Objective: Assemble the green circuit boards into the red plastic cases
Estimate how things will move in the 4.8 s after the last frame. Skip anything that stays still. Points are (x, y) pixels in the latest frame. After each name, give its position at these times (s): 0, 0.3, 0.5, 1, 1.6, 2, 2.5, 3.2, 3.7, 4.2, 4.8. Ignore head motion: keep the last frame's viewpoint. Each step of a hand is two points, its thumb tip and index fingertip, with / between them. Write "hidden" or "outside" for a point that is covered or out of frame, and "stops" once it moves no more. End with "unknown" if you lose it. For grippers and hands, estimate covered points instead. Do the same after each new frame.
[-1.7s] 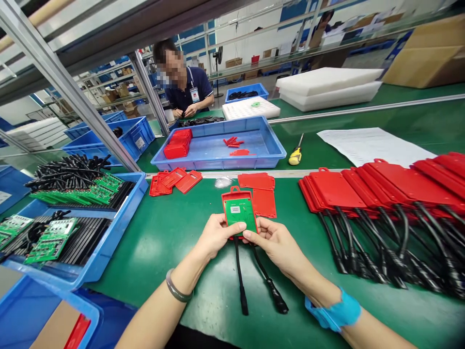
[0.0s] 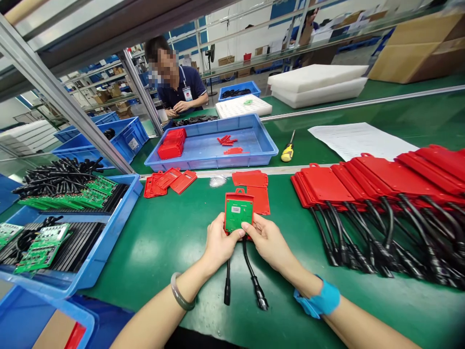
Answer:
green circuit board with black cables: (239, 215) (239, 212) (229, 207) (236, 208) (238, 215) (248, 206) (252, 203) (254, 207) (252, 211) (249, 216) (231, 205)
red plastic case: (239, 212) (239, 210) (229, 205) (236, 206) (238, 213) (249, 205) (253, 202) (256, 205) (253, 210) (251, 214) (231, 205)
left hand: (248, 231)/(240, 220) (249, 228)/(240, 217) (242, 221)/(235, 211) (244, 223)/(237, 213) (245, 229)/(230, 224) (241, 227)/(236, 219) (238, 220)/(237, 219) (234, 219)/(237, 226) (247, 223)/(239, 219) (252, 228)/(232, 222) (238, 217)/(226, 212)
right hand: (240, 221)/(233, 215) (241, 220)/(234, 213) (235, 229)/(228, 212) (239, 218)/(233, 208) (237, 223)/(236, 218) (248, 212)/(244, 205) (250, 211)/(246, 203) (252, 214)/(247, 209) (248, 218)/(246, 210) (243, 216)/(238, 212) (238, 219)/(234, 213)

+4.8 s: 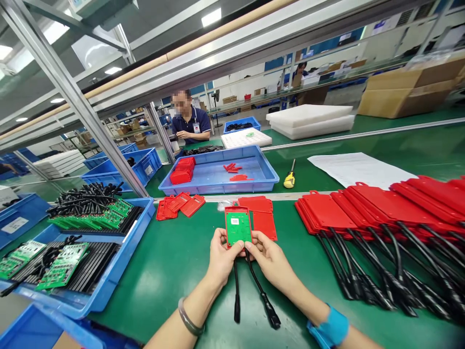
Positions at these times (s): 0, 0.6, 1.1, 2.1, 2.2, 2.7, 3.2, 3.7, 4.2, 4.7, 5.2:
green circuit board with black cables: (238, 229) (242, 242) (251, 248) (241, 242) (240, 243) (241, 259) (245, 248) (240, 235) (227, 223) (224, 231) (231, 237)
red plastic case: (238, 229) (242, 241) (251, 247) (241, 241) (239, 241) (239, 257) (243, 246) (239, 233) (227, 223) (224, 232) (231, 237)
flat red case lid: (256, 204) (256, 204) (256, 204) (256, 204) (256, 204) (256, 204) (256, 204) (256, 204) (256, 204) (251, 203) (249, 194)
left hand: (244, 240)/(234, 236) (253, 250)/(255, 244) (262, 258)/(262, 252) (255, 250)/(250, 239) (254, 252)/(245, 235) (240, 238)/(241, 234) (242, 236)/(243, 228) (243, 238)/(249, 237) (231, 228)/(235, 227) (226, 233)/(233, 233) (224, 232)/(237, 235)
right hand: (245, 243)/(242, 237) (249, 233)/(244, 228) (250, 229)/(244, 228) (249, 235)/(240, 234) (249, 236)/(242, 237) (243, 248)/(239, 253) (246, 240)/(240, 241) (242, 256)/(240, 230) (223, 249)/(229, 220) (249, 214)/(250, 206) (256, 194)/(254, 196)

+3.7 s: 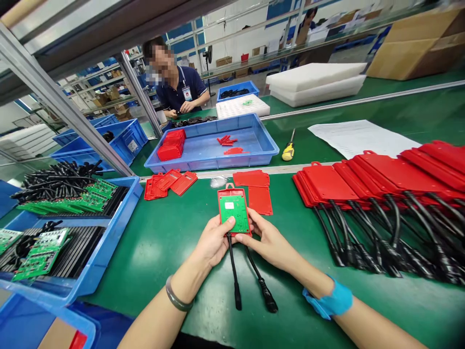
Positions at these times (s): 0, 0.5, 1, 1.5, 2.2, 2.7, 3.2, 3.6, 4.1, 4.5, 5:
green circuit board with black cables: (235, 213) (221, 201) (218, 209) (225, 215) hidden hidden hidden hidden hidden hidden hidden
red plastic case: (234, 211) (221, 201) (218, 210) (225, 215) (237, 222) (236, 224) (243, 227) (253, 226) (230, 229) (233, 238) (233, 236)
flat red case lid: (251, 178) (251, 178) (247, 178) (246, 169) (236, 220) (235, 221) (242, 224) (252, 223) (230, 223) (233, 232) (233, 230)
left hand: (238, 217)/(244, 214) (226, 206)/(229, 204) (219, 211)/(228, 211) (218, 211)/(231, 212) (223, 215)/(244, 220) (232, 221)/(242, 217) (240, 228)/(248, 222) (243, 242)/(254, 224) (233, 234)/(234, 227) (246, 242)/(238, 242) (245, 240)/(243, 234)
right hand: (237, 234)/(235, 208) (217, 228)/(223, 197) (243, 189)/(245, 181) (254, 168)/(251, 170) (246, 212)/(244, 198) (246, 212)/(246, 199) (245, 211)/(238, 216) (250, 211)/(247, 216) (244, 232)/(233, 215) (242, 232)/(236, 228) (244, 229)/(244, 236)

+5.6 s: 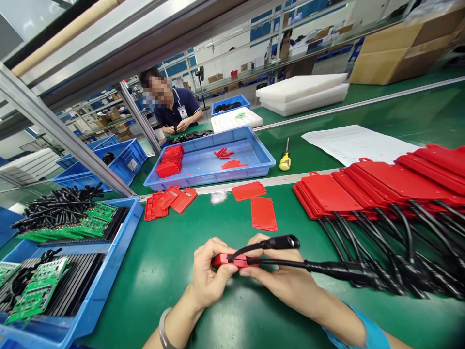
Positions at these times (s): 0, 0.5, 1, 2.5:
red plastic case: (232, 262) (231, 264) (229, 246) (335, 170)
flat red case lid: (232, 257) (231, 258) (228, 243) (335, 167)
left hand: (234, 266)/(233, 256) (231, 267)/(229, 258) (235, 267)/(251, 272) (212, 226)/(219, 220)
right hand: (239, 265)/(239, 263) (238, 265)/(238, 260) (247, 240)/(232, 233) (341, 190)/(340, 170)

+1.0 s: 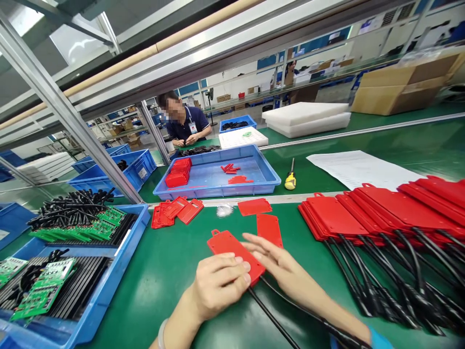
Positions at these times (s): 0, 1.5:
red plastic case: (235, 258) (338, 193)
flat red case lid: (235, 255) (338, 190)
left hand: (241, 280)/(257, 286) (218, 238)/(225, 233)
right hand: (254, 253)/(239, 246) (344, 213)/(343, 193)

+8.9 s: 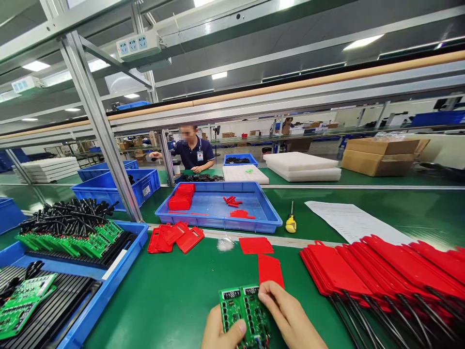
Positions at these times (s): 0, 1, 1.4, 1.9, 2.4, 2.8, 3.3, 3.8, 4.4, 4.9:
green circuit board with black cables: (233, 313) (211, 285) (211, 283) (206, 279) (200, 275) (199, 275) (155, 284) (147, 290) stops
green circuit board with black cables: (256, 312) (228, 285) (227, 285) (221, 281) (219, 268) (219, 269) (248, 297) (245, 283) (243, 265) (247, 266)
red plastic case: (190, 239) (190, 239) (190, 239) (190, 239) (190, 239) (190, 239) (190, 239) (194, 235) (197, 242) (231, 272)
right hand: (260, 291)/(263, 305) (217, 266)/(213, 268) (217, 267)/(214, 271) (213, 259)/(216, 268) (226, 239)/(230, 244) (225, 267)/(220, 297) (255, 285)/(243, 314) unknown

